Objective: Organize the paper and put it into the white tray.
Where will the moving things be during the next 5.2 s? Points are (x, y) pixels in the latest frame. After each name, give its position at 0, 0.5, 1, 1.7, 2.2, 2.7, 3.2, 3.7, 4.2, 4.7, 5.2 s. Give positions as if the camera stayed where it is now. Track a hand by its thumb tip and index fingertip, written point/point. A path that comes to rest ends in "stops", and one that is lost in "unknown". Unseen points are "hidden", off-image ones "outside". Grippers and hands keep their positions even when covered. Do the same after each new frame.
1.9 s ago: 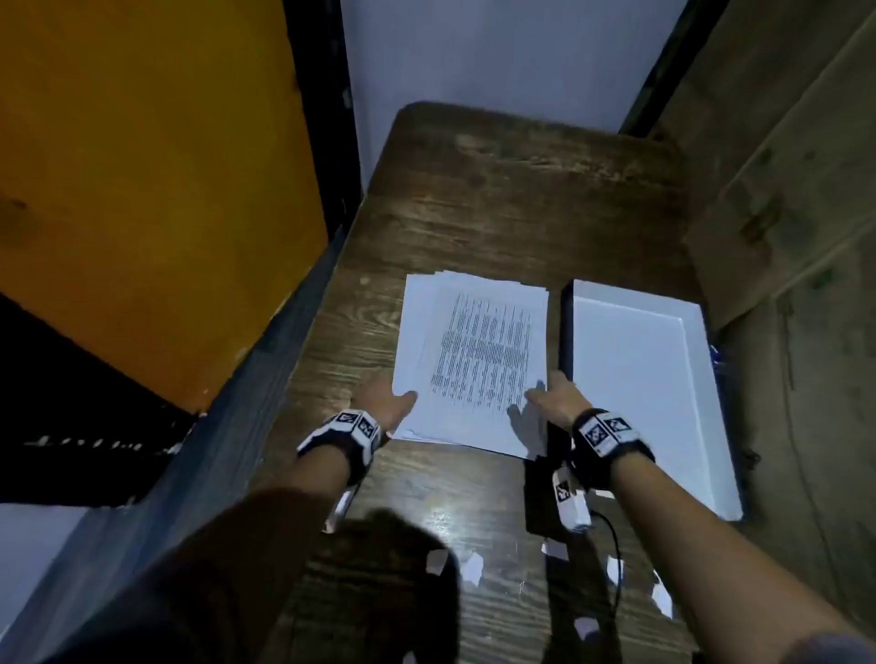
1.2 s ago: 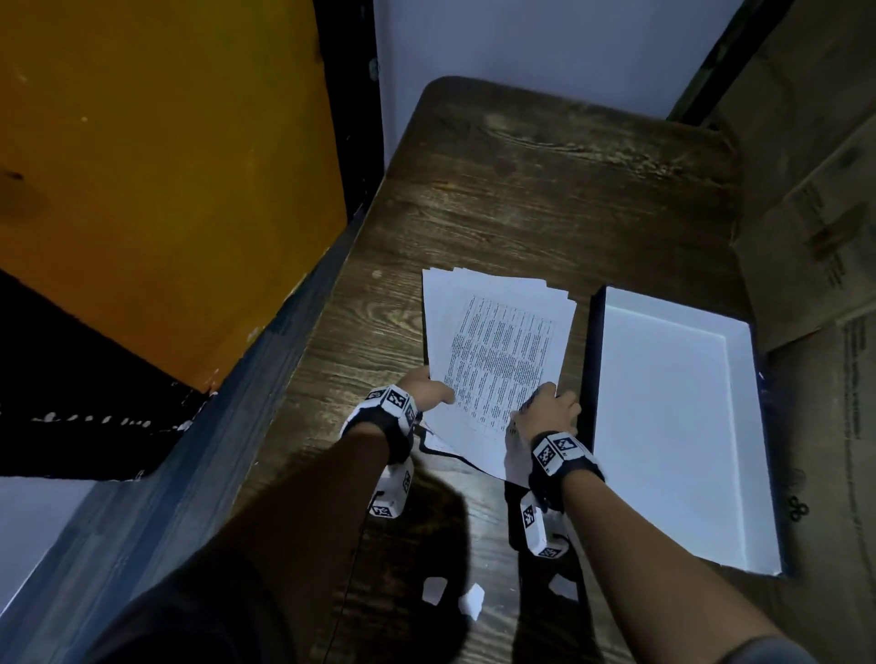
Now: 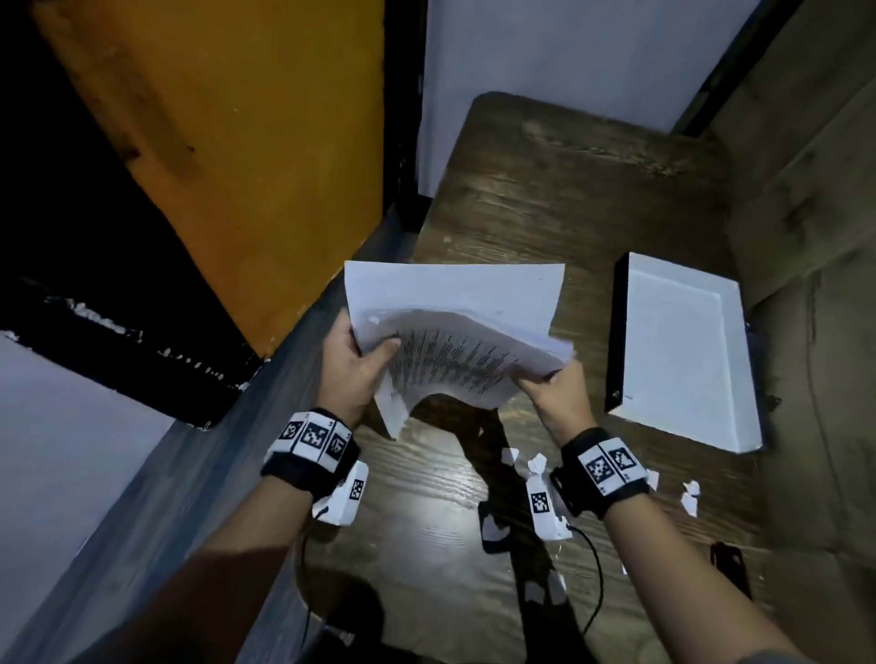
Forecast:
stack of printed paper: (456, 340) (447, 351) (432, 368) (427, 380) (425, 370) (436, 389) (422, 494) (424, 494) (435, 477) (450, 481) (425, 495)
black stapler: (731, 570) (731, 570) (731, 570) (731, 570) (731, 570) (731, 570) (731, 570) (731, 570) (739, 568) (709, 520) (548, 389)
left hand: (399, 339)/(385, 308) (392, 336)/(385, 308) (373, 361)/(365, 329) (366, 372)/(361, 344) (362, 361)/(357, 338) (381, 398)/(371, 375) (384, 479)/(381, 438) (395, 446)/(404, 412) (423, 425)/(421, 397) (436, 427)/(439, 389) (428, 430)/(439, 390)
right hand: (506, 372)/(513, 343) (497, 350)/(517, 320) (492, 371)/(501, 344) (482, 390)/(481, 371) (487, 373)/(491, 357) (475, 426)/(475, 405) (480, 463)/(486, 430) (485, 452)/(486, 421) (716, 555)/(761, 557) (676, 514)/(701, 512) (513, 334)/(524, 342)

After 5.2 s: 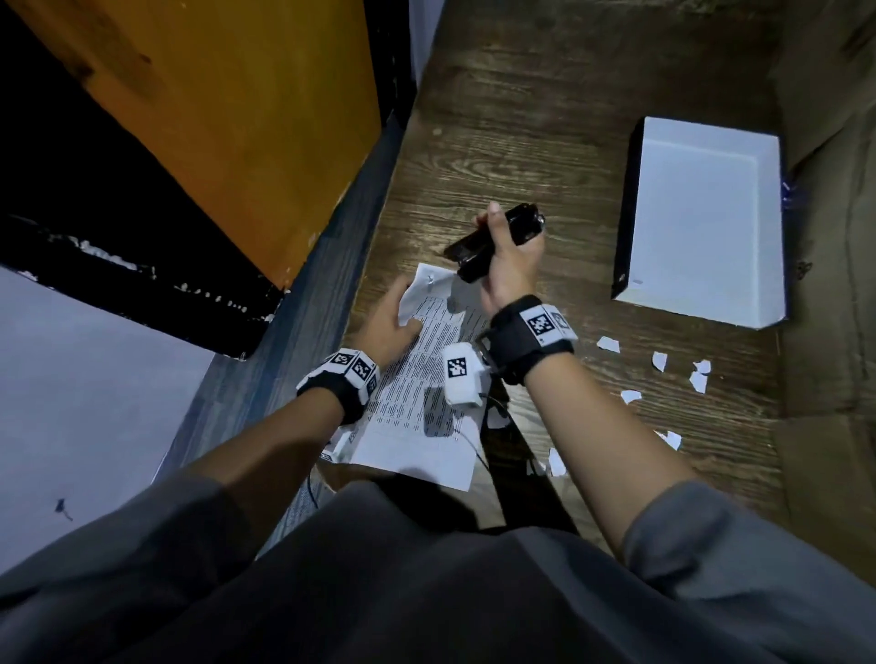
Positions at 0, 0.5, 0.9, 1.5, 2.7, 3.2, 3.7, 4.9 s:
stack of printed paper: (418, 383) (412, 385) (408, 387) (432, 367) (424, 267) (639, 196) (708, 218) hidden
black stapler: (494, 241) (470, 248) (464, 254) (593, 277) (747, 424) stops
left hand: (416, 323)/(424, 284) (416, 321)/(423, 291) (423, 318)/(426, 280) (416, 317)/(416, 285) (368, 224)/(372, 194) (570, 262)/(567, 212) (662, 252)/(643, 217) unknown
right hand: (487, 210)/(500, 217) (463, 216)/(476, 218) (461, 220)/(468, 225) (573, 287)/(603, 266) (480, 364)/(487, 306) (661, 277)/(675, 254) (739, 264)/(749, 255) unknown

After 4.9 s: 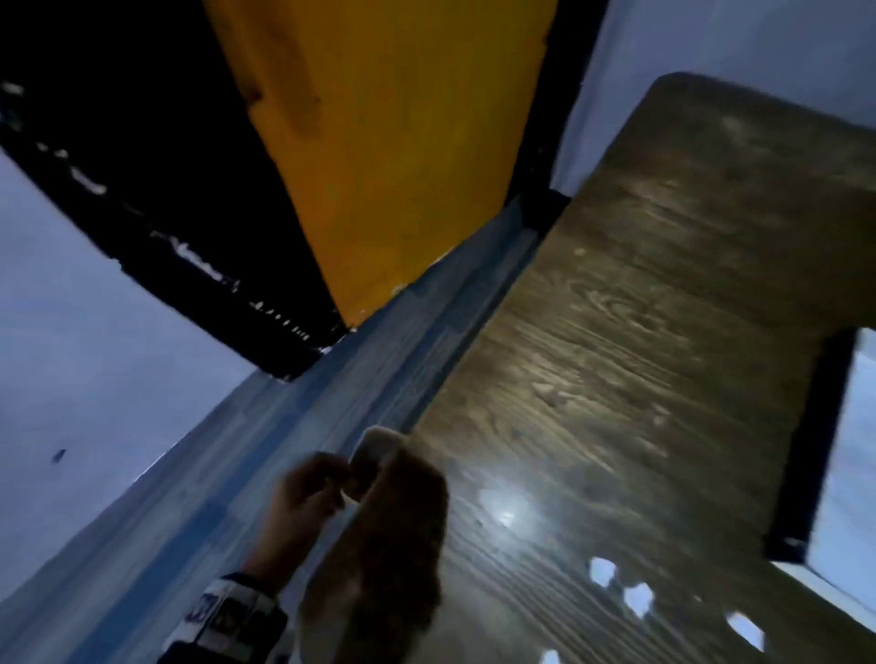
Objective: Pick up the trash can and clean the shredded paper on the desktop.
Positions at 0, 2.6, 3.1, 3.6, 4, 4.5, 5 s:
white paper scraps: (638, 600) (634, 624) (629, 616) (624, 608) (625, 612) (584, 633) (593, 608)

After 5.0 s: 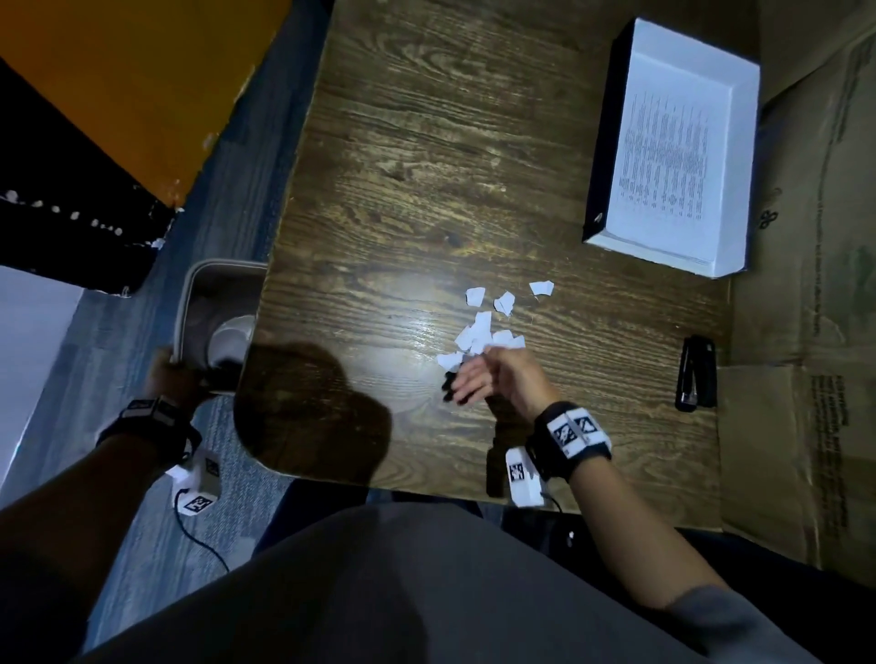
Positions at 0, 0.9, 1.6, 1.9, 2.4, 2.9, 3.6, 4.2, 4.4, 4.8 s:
small grey trash can: (222, 324) (230, 312) (228, 308) (228, 305) (225, 304) (225, 307) (220, 319) stops
white paper scraps: (486, 335) (491, 324) (464, 313) (431, 315) (438, 320) (424, 323) (395, 335) (395, 335) (388, 336) (329, 323)
left hand: (200, 377)/(194, 358) (214, 360)/(201, 352) (195, 358)/(195, 339) (196, 352)/(199, 327) (188, 351)/(185, 326) (183, 354)/(187, 329) (185, 366)/(201, 352) (184, 371)/(191, 342) stops
right hand: (480, 351)/(458, 381) (540, 368)/(579, 358) (541, 291)/(580, 278) (431, 323)/(453, 286) (489, 289)/(521, 260) (446, 335)/(486, 314) (451, 301)/(484, 283) (447, 365)/(483, 340) (389, 357)/(435, 334) (343, 355)/(321, 324)

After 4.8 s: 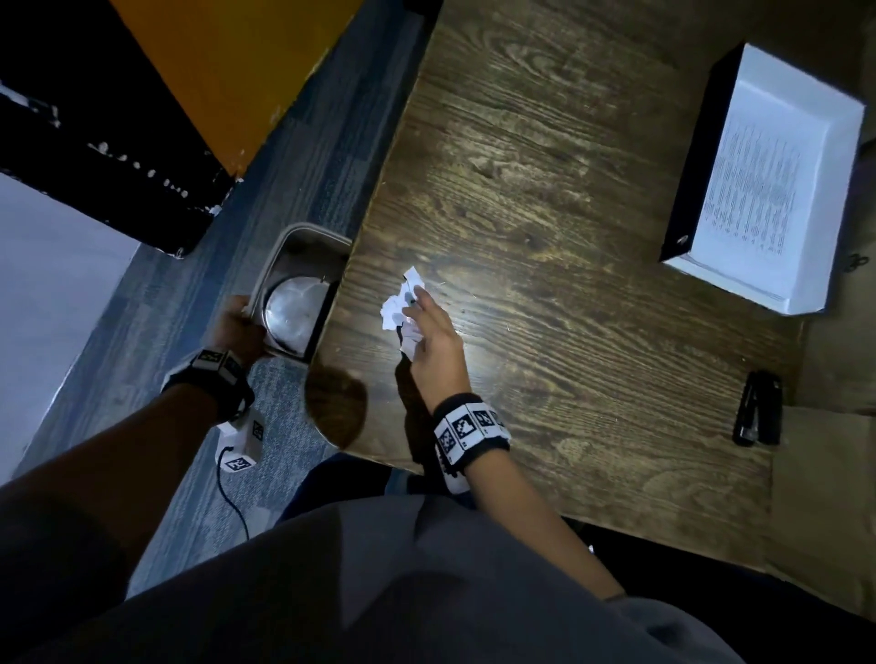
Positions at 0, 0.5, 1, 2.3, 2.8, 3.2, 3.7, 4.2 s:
small grey trash can: (300, 293) (299, 291) (300, 293) (296, 269) (299, 277) (297, 271) (295, 277) (281, 301)
white paper scraps: (405, 309) (408, 315) (399, 313) (296, 267) (239, 298) stops
left hand: (254, 336)/(269, 312) (257, 335)/(264, 309) (247, 339)/(259, 311) (245, 323)/(257, 286) (245, 327)/(249, 281) (244, 322)/(253, 279) (247, 326)/(255, 285) (245, 344)/(254, 306)
right hand: (419, 343)/(403, 310) (473, 315)/(518, 305) (426, 343)/(411, 341) (293, 287)/(325, 251) (319, 275)/(321, 259) (372, 217)/(405, 189) (305, 312)/(291, 309) (477, 374)/(521, 363)

